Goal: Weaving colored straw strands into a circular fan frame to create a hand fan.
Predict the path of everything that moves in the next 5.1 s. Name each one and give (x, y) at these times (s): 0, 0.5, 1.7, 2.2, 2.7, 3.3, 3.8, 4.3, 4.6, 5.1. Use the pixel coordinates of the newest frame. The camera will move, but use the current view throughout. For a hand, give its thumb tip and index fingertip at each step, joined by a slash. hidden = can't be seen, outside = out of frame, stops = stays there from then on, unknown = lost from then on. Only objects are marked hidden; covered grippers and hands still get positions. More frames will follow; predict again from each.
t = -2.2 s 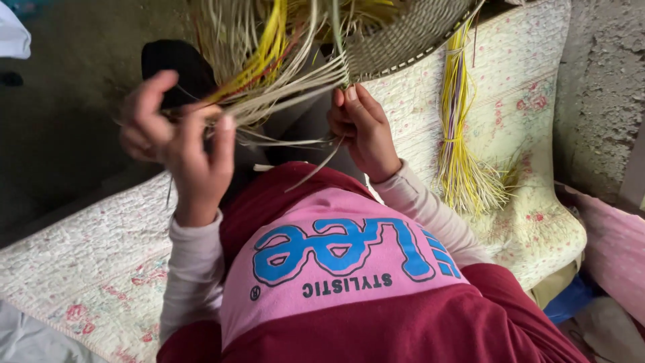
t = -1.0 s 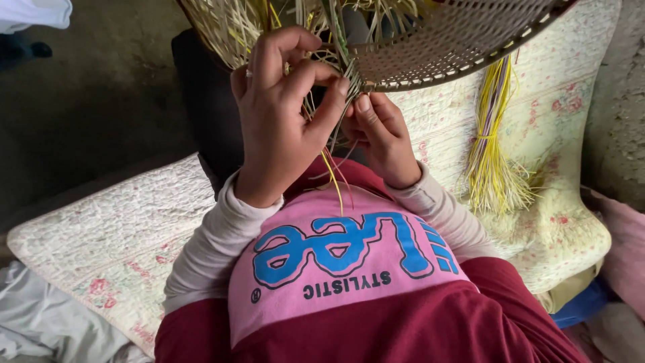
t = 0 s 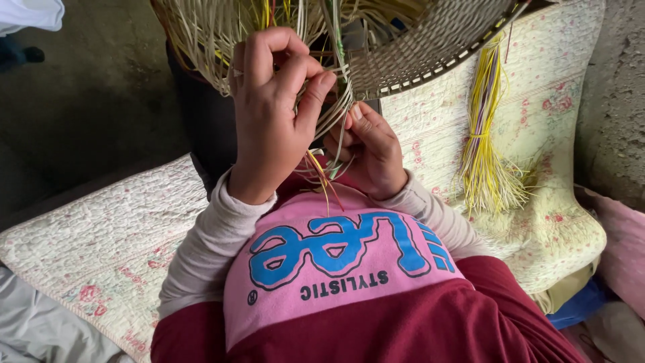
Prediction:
round woven straw fan with loose strands: (333, 22) (322, 26) (298, 28) (296, 31) (299, 32) (304, 33) (369, 18) outside outside outside
left hand: (329, 69)/(313, 81) (324, 92)/(307, 98) (279, 87)/(275, 106) (317, 100)/(292, 112) (310, 98)/(290, 111) (317, 119)/(295, 124) (278, 93)/(267, 100) (177, 76)/(166, 58) (238, 110)/(256, 122) (301, 117)/(302, 110)
right hand: (348, 117)/(354, 131) (342, 114)/(337, 129) (332, 117)/(328, 135) (330, 118)/(327, 135) (330, 120)/(326, 137) (330, 119)/(327, 137) (372, 82)/(371, 90) (362, 52)/(359, 59) (329, 58)/(324, 65) (314, 70)/(306, 84)

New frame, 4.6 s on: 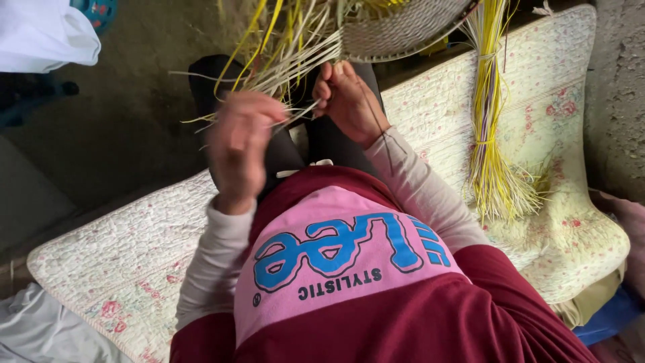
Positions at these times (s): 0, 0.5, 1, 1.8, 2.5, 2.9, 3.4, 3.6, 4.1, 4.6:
round woven straw fan with loose strands: (343, 12) (305, 0) (297, 4) (283, 12) (282, 13) (283, 13) (283, 13) (282, 13) (283, 16) (266, 68)
left hand: (258, 113)/(273, 124) (311, 123)/(313, 117) (266, 133)/(269, 117) (301, 129)/(289, 86) (306, 130)/(290, 88) (311, 133)/(289, 88) (312, 133)/(289, 87) (311, 133)/(288, 88) (312, 134)/(291, 89) (151, 108)/(2, 63)
right hand: (335, 71)/(330, 78) (322, 83)/(315, 96) (320, 88)/(313, 102) (310, 101)/(304, 114) (308, 102)/(302, 115) (309, 105)/(302, 117) (309, 105)/(302, 118) (309, 105)/(302, 118) (308, 106)/(304, 117) (358, 127)/(363, 137)

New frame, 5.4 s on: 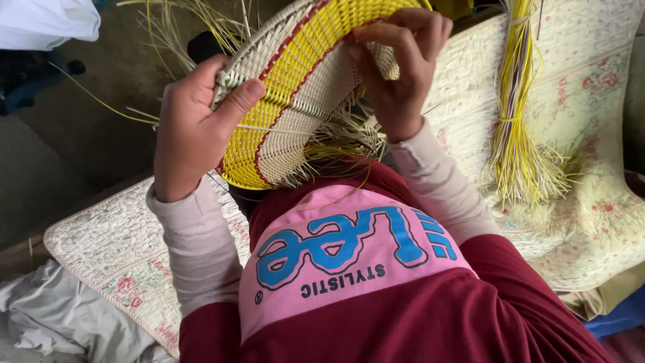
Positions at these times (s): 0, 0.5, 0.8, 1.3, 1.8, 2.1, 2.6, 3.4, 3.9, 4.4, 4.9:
round woven straw fan with loose strands: (317, 91) (334, 104) (332, 108) (340, 104) (344, 101) (345, 99) (345, 94) stops
left hand: (259, 82)/(255, 71) (285, 131)/(273, 119) (295, 140)/(282, 120) (283, 127)/(270, 115) (288, 127)/(274, 112) (288, 125)/(275, 112) (289, 126)/(276, 110) (291, 128)/(278, 113) stops
right hand: (358, 37)/(367, 30) (360, 52)/(371, 54) (357, 60)/(371, 57) (362, 78)/(374, 60) (400, 42)/(399, 48) (364, 59)/(385, 29) (381, 67)/(382, 71) (377, 68)/(375, 67) (383, 72)/(391, 54) (457, 18)/(462, 16) (409, 9)/(423, 1)

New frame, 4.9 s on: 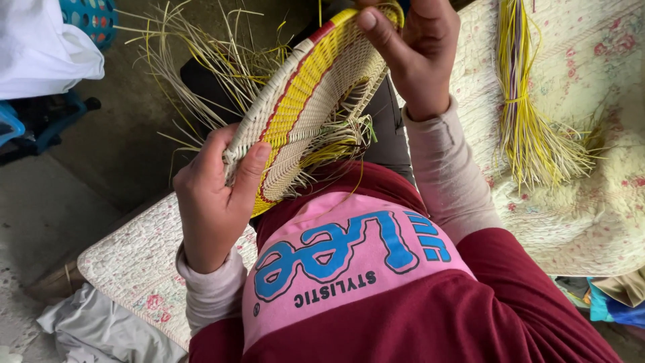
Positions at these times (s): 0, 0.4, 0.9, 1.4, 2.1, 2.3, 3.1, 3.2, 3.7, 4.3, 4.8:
round woven straw fan with loose strands: (314, 106) (310, 113) (303, 123) (302, 124) (282, 116) (219, 80) (164, 63) (172, 64) (231, 67) (233, 124) (225, 129)
left hand: (260, 148)/(248, 136) (256, 156)/(245, 135) (271, 140)/(263, 123) (277, 144)/(267, 121) (253, 124)/(249, 119) (109, 103)/(115, 96) (107, 126)/(112, 81) (117, 124)/(122, 82) (221, 125)/(221, 105) (226, 167)/(197, 143) (214, 163)/(201, 147)
right hand: (362, 15)/(374, 4) (385, 20)/(391, 19) (373, 67)/(384, 54) (384, 55)/(399, 43) (312, 36)/(315, 45) outside (265, 99)/(263, 90) (264, 99)/(260, 89) (287, 63)/(283, 26) (236, 90)/(243, 72) (199, 140)/(196, 89)

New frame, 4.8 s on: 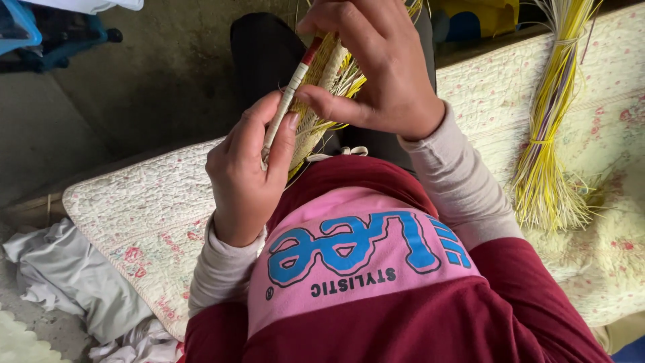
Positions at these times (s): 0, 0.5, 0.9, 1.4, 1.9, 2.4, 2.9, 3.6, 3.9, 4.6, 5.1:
round woven straw fan with loose strands: (317, 86) (311, 87) (285, 88) (276, 88) (277, 85) (278, 87) (290, 90) (285, 83) stops
left hand: (290, 119)/(282, 99) (286, 119)/(273, 85) (215, 93)/(210, 65) (205, 91)/(184, 59) (207, 92)/(186, 60) (215, 92)/(194, 60) (233, 98)/(215, 79) (206, 52)/(211, 46) (202, 59)/(205, 55) (200, 59)/(202, 59) (206, 59)/(207, 59)
right hand: (297, 89)/(307, 35) (294, 86)/(308, 34) (319, 37)/(321, 39) (305, 83)/(302, 83) (303, 77)/(301, 75) (297, 78)/(302, 76) (306, 80)/(313, 81) (301, 82)/(307, 80) (311, 78)/(309, 75) (309, 78)/(309, 77) (302, 76)/(303, 68)

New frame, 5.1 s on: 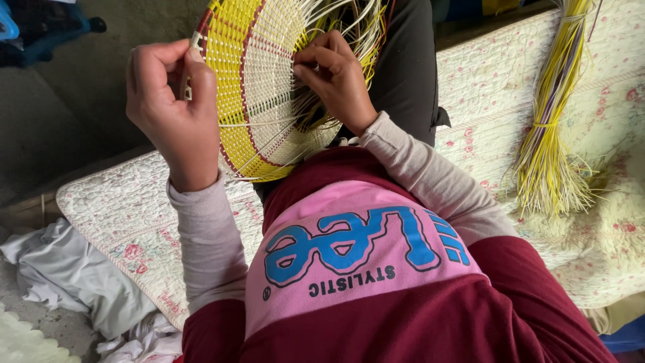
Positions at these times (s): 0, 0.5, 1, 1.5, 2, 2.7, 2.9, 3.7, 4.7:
left hand: (188, 55)/(189, 56) (197, 55)/(199, 56) (205, 53)/(207, 58) (196, 48)/(200, 51) (193, 45)/(193, 61) (196, 46)/(195, 65) (198, 47)/(197, 64) (212, 39)/(204, 68) (165, 40)/(181, 43)
right hand: (293, 68)/(295, 59) (301, 64)/(306, 64) (303, 65)/(307, 68) (299, 68)/(305, 69) (300, 71)/(304, 68) (297, 70)/(298, 62) (299, 66)/(303, 66) (301, 62)/(303, 63) (319, 58)/(320, 53)

